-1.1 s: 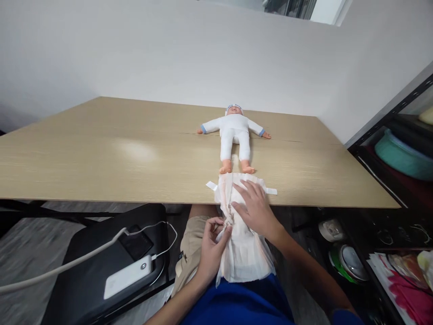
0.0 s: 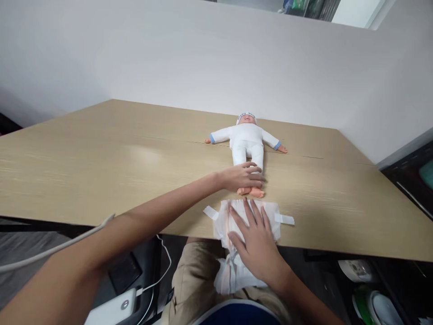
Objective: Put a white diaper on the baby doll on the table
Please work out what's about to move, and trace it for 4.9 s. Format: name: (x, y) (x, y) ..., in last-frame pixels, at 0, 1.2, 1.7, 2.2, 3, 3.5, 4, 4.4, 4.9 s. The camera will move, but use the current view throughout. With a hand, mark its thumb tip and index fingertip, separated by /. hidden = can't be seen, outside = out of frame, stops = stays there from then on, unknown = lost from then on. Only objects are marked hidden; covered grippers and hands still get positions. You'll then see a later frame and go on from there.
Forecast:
white diaper: (242, 242) hidden hidden (241, 159) (241, 159) (241, 159) (242, 153) (244, 139) (243, 146)
baby doll in white outfit: (246, 143) (234, 119) (230, 120) (243, 126) (245, 136) (245, 134) (243, 147) stops
left hand: (251, 192)/(260, 194) (261, 140)/(265, 134) (259, 137)/(265, 135) (259, 162)/(264, 160) (214, 178)/(227, 174) (216, 174)/(229, 175) (230, 157)/(230, 160) (239, 128)/(234, 133) (238, 136)/(231, 148)

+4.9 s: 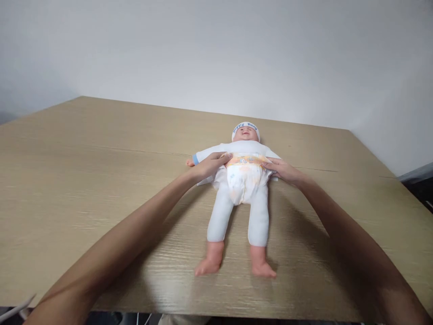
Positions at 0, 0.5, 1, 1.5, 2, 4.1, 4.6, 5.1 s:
white diaper: (244, 178) (244, 188) (235, 187) (240, 185) (242, 191) (238, 184) (239, 189) (237, 191)
left hand: (237, 153)/(228, 167) (237, 156)/(225, 171) (210, 177)/(206, 177) (209, 171)/(213, 166) (261, 173)/(260, 167) (206, 170)/(202, 170) (204, 182)/(194, 191) (209, 165)/(200, 178)
right hand: (261, 163)/(254, 164) (259, 172)/(251, 157) (242, 185)/(231, 166) (274, 179)/(272, 173) (270, 183)/(275, 183) (263, 176)/(252, 163) (222, 160)/(216, 158) (218, 172)/(221, 182)

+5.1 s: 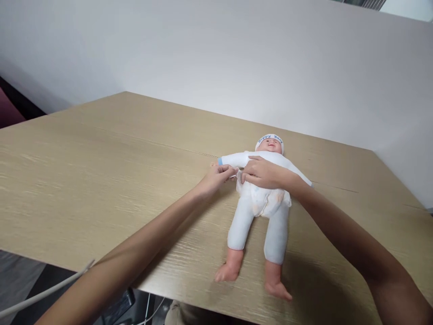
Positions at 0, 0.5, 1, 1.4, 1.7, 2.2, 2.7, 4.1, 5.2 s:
white diaper: (262, 198) (265, 193) (264, 195) (265, 192) (268, 194) (270, 191) (272, 191) (275, 201) (278, 208)
left hand: (240, 169)/(229, 180) (260, 163)/(254, 178) (250, 169)/(249, 164) (251, 173)/(250, 169) (257, 224)/(250, 228) (265, 211)/(249, 214) (260, 209)/(250, 211) (257, 206)/(245, 194) (263, 218)/(259, 200)
right hand: (245, 176)/(246, 186) (258, 163)/(260, 177) (260, 172)/(269, 175) (269, 174)/(271, 175) (265, 266)/(265, 264) (271, 217)/(270, 213) (267, 221)/(267, 211) (272, 210)/(279, 217) (271, 210)/(283, 218)

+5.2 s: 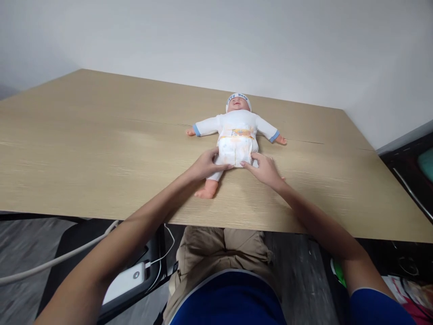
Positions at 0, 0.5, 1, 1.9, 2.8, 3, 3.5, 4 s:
white diaper: (237, 149) (235, 146) (236, 146) outside outside outside outside outside
baby doll in white outfit: (237, 134) (237, 134) (237, 134) (236, 136) outside (243, 322) outside outside
left hand: (233, 167)/(232, 156) (231, 158)/(232, 154) (225, 154)/(224, 154) (219, 135)/(210, 132) outside outside/(192, 315) outside/(224, 301) (265, 317)/(265, 306)
right hand: (242, 162)/(253, 168) (246, 160)/(257, 167) (251, 171)/(252, 162) (256, 137)/(259, 132) (274, 274)/(258, 246) (255, 260)/(245, 241) (274, 256)/(265, 265) (266, 265)/(265, 270)

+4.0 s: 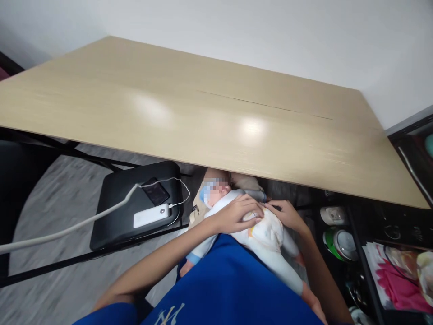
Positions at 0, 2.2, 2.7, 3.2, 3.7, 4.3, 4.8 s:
white diaper: (262, 231) hidden hidden (239, 179) (243, 180) stops
baby doll in white outfit: (239, 219) (238, 214) (233, 211) (224, 217) (224, 218) (222, 219) (222, 226)
left hand: (261, 222)/(262, 221) (285, 226)/(280, 212) (274, 221)/(268, 203) (272, 258)/(271, 232) (272, 257)/(270, 231) (276, 265)/(276, 241) (199, 239)/(196, 227)

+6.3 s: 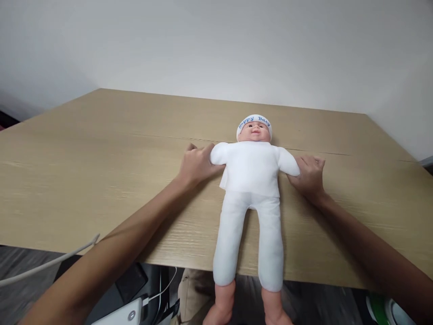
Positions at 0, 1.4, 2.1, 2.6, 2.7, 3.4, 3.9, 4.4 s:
white diaper: (259, 305) (259, 305) (259, 305) (268, 317) (269, 319) outside (268, 313) outside
baby doll in white outfit: (252, 179) (252, 141) (254, 136) stops
left hand: (227, 163)/(214, 155) (217, 140)/(210, 131) (207, 146)/(204, 134) unknown
right hand: (287, 168)/(289, 165) (287, 148)/(292, 139) (298, 174)/(297, 157) unknown

